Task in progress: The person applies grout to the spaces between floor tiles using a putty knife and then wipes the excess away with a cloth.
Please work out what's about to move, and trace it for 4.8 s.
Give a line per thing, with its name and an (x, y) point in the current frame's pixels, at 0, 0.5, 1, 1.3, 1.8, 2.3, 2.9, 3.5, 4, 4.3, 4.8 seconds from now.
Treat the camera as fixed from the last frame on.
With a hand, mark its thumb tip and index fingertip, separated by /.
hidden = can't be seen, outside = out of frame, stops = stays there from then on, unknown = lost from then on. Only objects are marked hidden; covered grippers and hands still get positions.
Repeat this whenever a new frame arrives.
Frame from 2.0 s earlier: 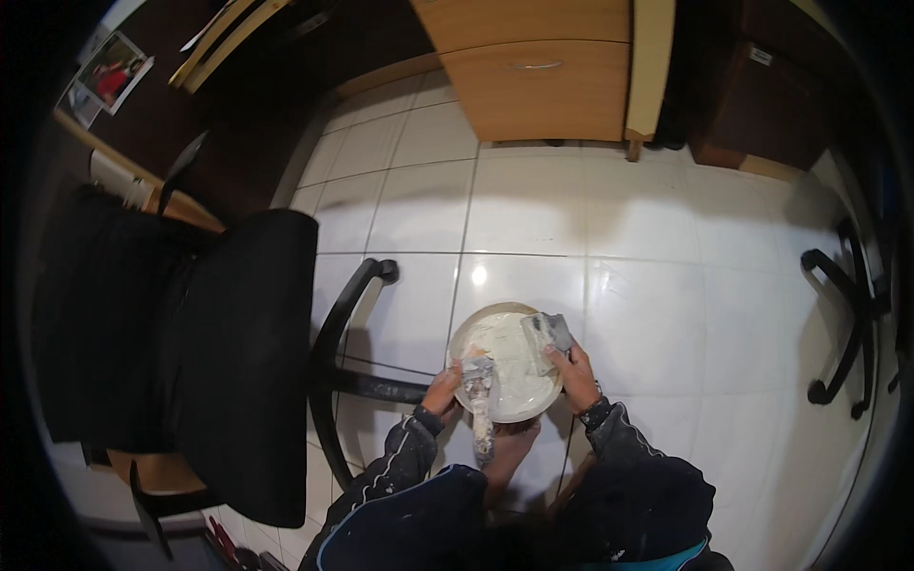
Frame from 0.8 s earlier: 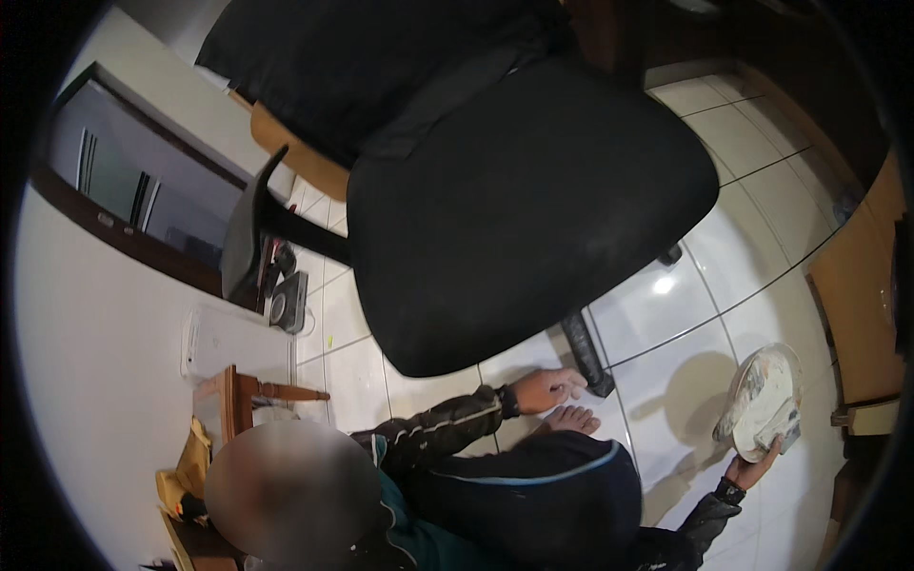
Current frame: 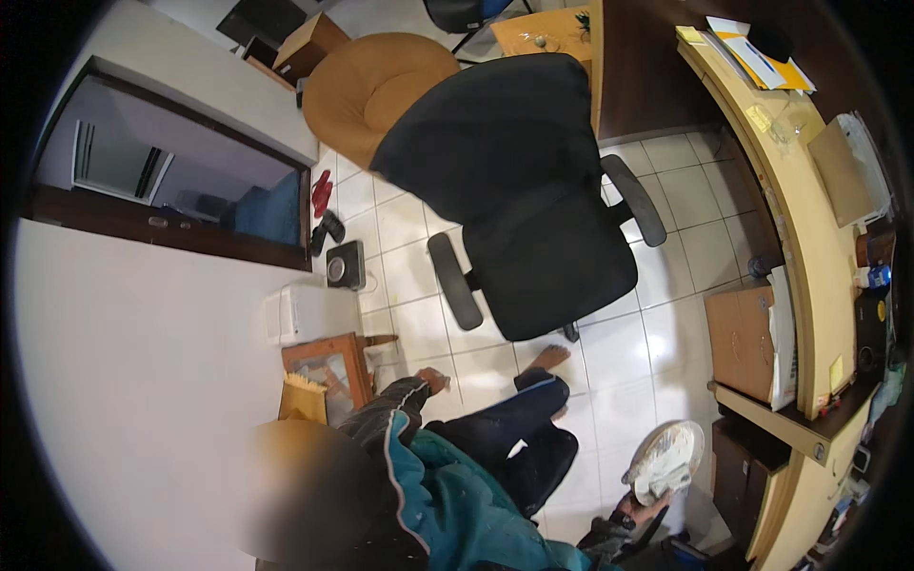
round bowl of white grout: (667, 460) (637, 417) (589, 352) (567, 321) (555, 318) (374, 358) (304, 289) (298, 250) (308, 227) (316, 215) (325, 227)
flat gray grout scraper: (674, 481) (648, 440) (598, 379) (572, 350) (545, 346) (342, 368) (282, 288) (276, 241) (289, 219) (297, 207) (307, 217)
grout-covered putty knife with handle: (643, 461) (602, 421) (560, 360) (537, 327) (522, 312) (367, 333) (313, 265) (313, 230) (325, 210) (337, 197) (349, 208)
left hand: (444, 385)/(443, 383) (391, 375)/(392, 365) (344, 294)/(352, 292) (361, 247)/(368, 246) (347, 170)/(354, 174) (415, 84)/(421, 87) (499, 87)/(502, 93) (530, 84)/(534, 91) (541, 80)/(544, 88) (556, 84)/(558, 92) (563, 93)/(565, 101)
right hand: (670, 491)/(667, 475) (644, 456)/(646, 429) (585, 394)/(599, 369) (562, 366)/(577, 346) (522, 347)/(549, 344) (320, 351)/(346, 371) (276, 267)/(289, 286) (291, 220)/(285, 241) (280, 202)/(291, 225) (289, 192)/(301, 218) (298, 203)/(311, 230)

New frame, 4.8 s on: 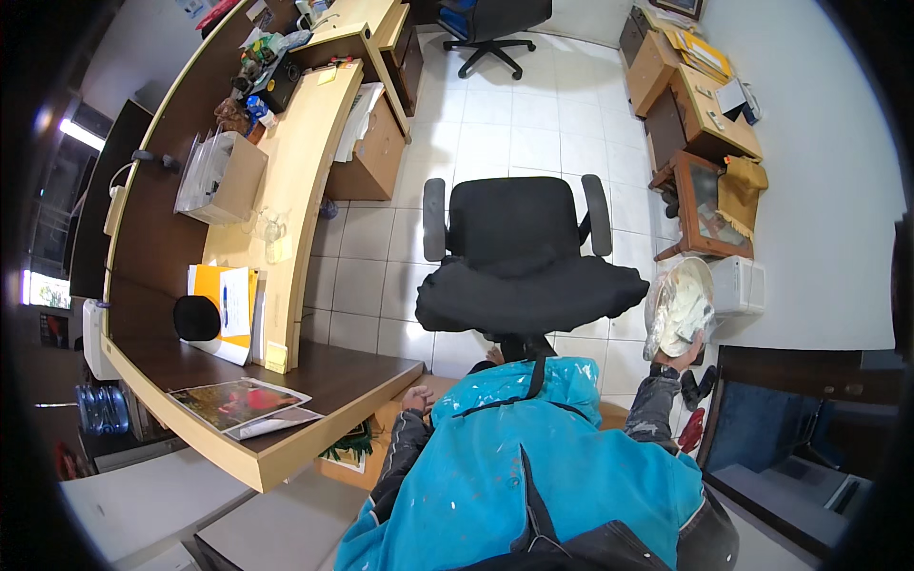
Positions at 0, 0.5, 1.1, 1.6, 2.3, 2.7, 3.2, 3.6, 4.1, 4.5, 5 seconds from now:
round bowl of white grout: (681, 305) (658, 248) (649, 161) (627, 175) (612, 143) (638, 160) (688, 171) (690, 150) (685, 126) (685, 137) (715, 155)
flat gray grout scraper: (694, 320) (673, 250) (661, 140) (631, 152) (609, 122) (644, 133) (707, 142) (707, 122) (700, 99) (700, 110) (737, 131)
grout-covered putty knife with handle: (658, 320) (638, 267) (630, 192) (610, 210) (592, 180) (615, 196) (659, 205) (663, 181) (663, 155) (660, 167) (692, 182)
left hand: (420, 391)/(422, 385) (401, 342)/(403, 337) (368, 300)/(368, 295) (348, 273)/(353, 271) (351, 266)/(356, 262) (370, 270)/(377, 270) (412, 221)/(415, 219) (415, 190)/(414, 193) (423, 186)/(425, 188) (444, 161)/(444, 168) (470, 217)/(476, 222)
right hand: (700, 330)/(693, 311) (686, 280)/(676, 265) (683, 210)/(673, 201) (667, 232)/(663, 224) (661, 210)/(662, 199) (680, 231)/(679, 220) (714, 229)/(708, 224) (715, 206)/(711, 202) (712, 184)/(708, 180) (712, 191)/(706, 187) (733, 199)/(725, 195)

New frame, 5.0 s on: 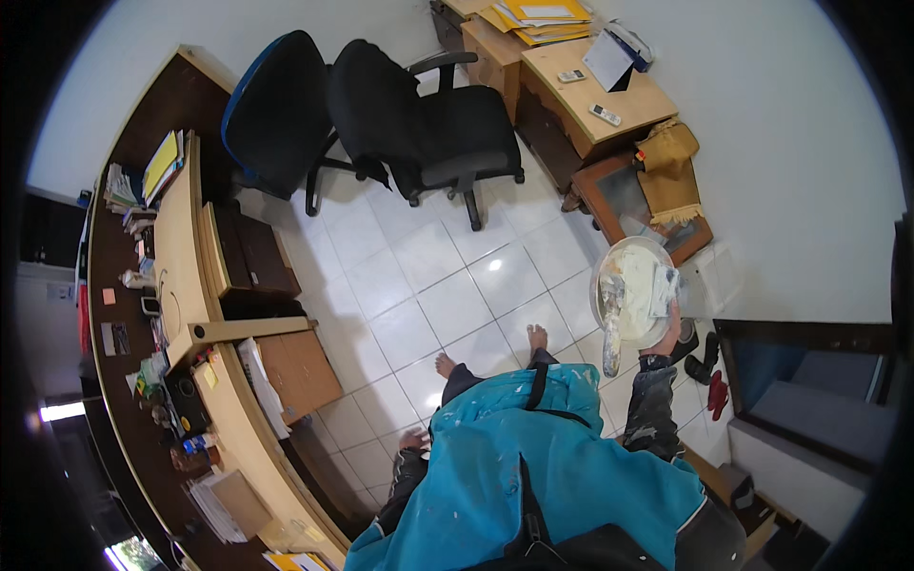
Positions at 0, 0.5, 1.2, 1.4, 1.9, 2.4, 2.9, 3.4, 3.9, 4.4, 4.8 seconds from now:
round bowl of white grout: (634, 293) (621, 270) (536, 297) (515, 296) (500, 281) stops
flat gray grout scraper: (664, 291) (652, 263) (545, 283) (518, 279) (498, 267) (493, 273) stops
grout-covered putty knife with handle: (611, 323) (601, 295) (522, 320) (509, 321) (498, 301) stops
left hand: (413, 425)/(421, 421) (442, 441)/(443, 436) (449, 465)/(450, 460) (502, 513)/(508, 515) (470, 355)/(477, 356) (506, 414)/(508, 416) (545, 466)/(542, 459) (521, 455)/(517, 442) (534, 458)/(540, 442) (547, 501)/(554, 484) (549, 494)/(559, 475)
right hand: (672, 300)/(661, 281) (658, 271)/(645, 262) (573, 298)/(568, 294) (543, 294)/(541, 291) (523, 274)/(520, 272) (583, 322)/(582, 320) (503, 326)/(498, 323) (469, 364)/(464, 357) (528, 324)/(524, 324) (588, 318)/(575, 327) (596, 306)/(590, 317)

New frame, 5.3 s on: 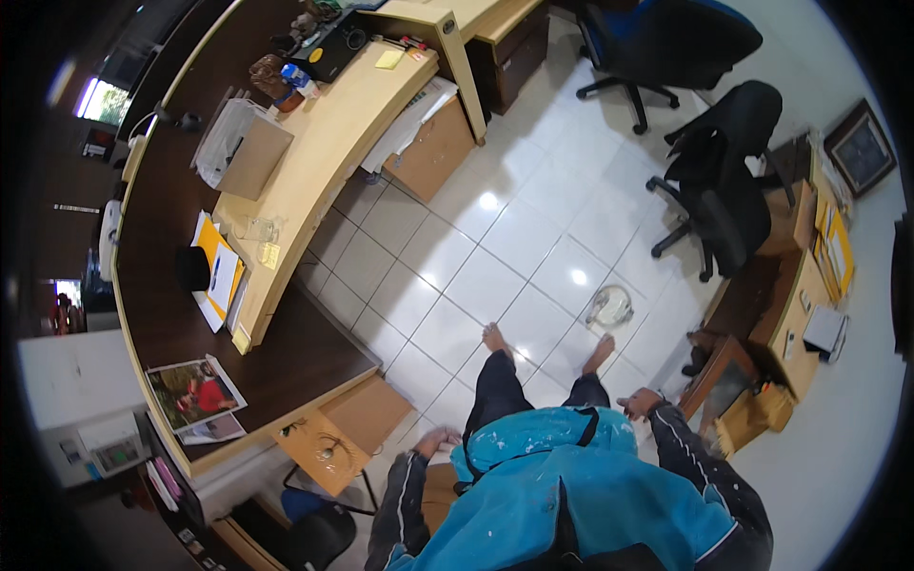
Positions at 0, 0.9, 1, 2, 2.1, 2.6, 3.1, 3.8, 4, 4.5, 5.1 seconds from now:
round bowl of white grout: (613, 305) (613, 305) (613, 305) (613, 305) (613, 305) (612, 299) (585, 278) stops
flat gray grout scraper: (626, 300) (626, 300) (626, 300) (626, 300) (627, 304) (611, 302) (609, 299) (622, 273) (630, 259) (633, 220) (631, 217)
grout-covered putty knife with handle: (598, 307) (598, 307) (598, 307) (598, 307) (598, 307) (593, 302) (569, 267) stops
left hand: (454, 429)/(464, 429) (481, 387)/(479, 396) (485, 367)/(485, 378) (563, 267)/(567, 270) (575, 271)/(581, 270) (596, 294)/(598, 286) (574, 257)/(582, 254) (552, 234)/(554, 233) (532, 242)/(535, 240) (468, 287)/(465, 284) (470, 303)/(469, 299)
right hand: (615, 408)/(616, 407) (587, 335)/(584, 335) (592, 331)/(590, 330) (627, 319)/(636, 319) (628, 312)/(637, 312) (614, 312)/(619, 308) (604, 310)/(608, 304) (622, 279)/(627, 276) (630, 263)/(636, 259) (644, 234)/(636, 224) (642, 228)/(639, 220)

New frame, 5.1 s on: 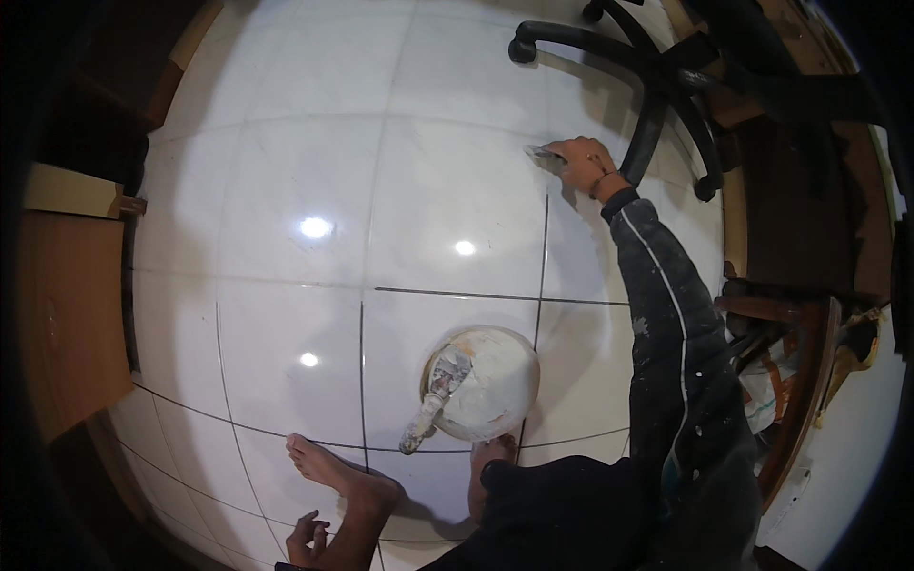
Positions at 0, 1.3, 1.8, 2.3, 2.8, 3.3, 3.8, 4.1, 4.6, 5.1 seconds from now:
flat gray grout scraper: (544, 156) (545, 283) (569, 263) (538, 295) (541, 295) (552, 234) (592, 329) (571, 305) (572, 273) (600, 315)
left hand: (315, 526)/(311, 513) (325, 522)/(318, 507) (319, 515)/(315, 499) (314, 447)/(308, 447) (306, 509)/(304, 494) (305, 509)/(299, 491) (307, 512)/(303, 496) (302, 499)/(300, 483) (310, 470)/(310, 453) (322, 457)/(323, 440)
right hand: (566, 168)/(549, 153) (573, 292)/(539, 276) (592, 267)/(564, 267) (564, 307)/(536, 291) (577, 322)/(556, 325) (571, 256)/(549, 229) (600, 333)/(579, 323) (581, 336)/(562, 309) (584, 286)/(570, 265) (599, 323)/(590, 314)

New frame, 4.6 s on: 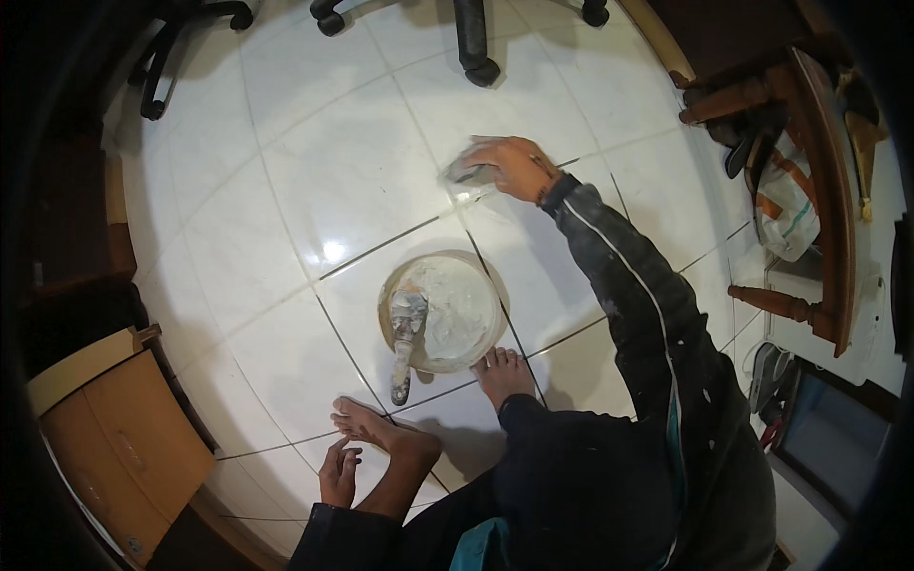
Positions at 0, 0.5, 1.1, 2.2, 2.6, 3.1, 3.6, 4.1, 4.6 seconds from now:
flat gray grout scraper: (470, 170) (534, 192) (519, 206) (591, 156) (502, 211) (571, 194) (509, 192) (542, 208) (501, 193)
left hand: (351, 454)/(349, 440) (356, 439)/(354, 424) (357, 440)/(356, 425) (347, 436)/(347, 425) (345, 436)/(348, 426) (346, 438)/(348, 427) (354, 433)/(355, 422) stops
right hand: (496, 174)/(466, 163) (543, 200)/(526, 196) (554, 224)/(533, 205) (607, 187)/(593, 167) (521, 229)/(510, 214) (590, 206)/(568, 185) (523, 215)/(515, 202) (566, 222)/(540, 203) (515, 218)/(498, 196)

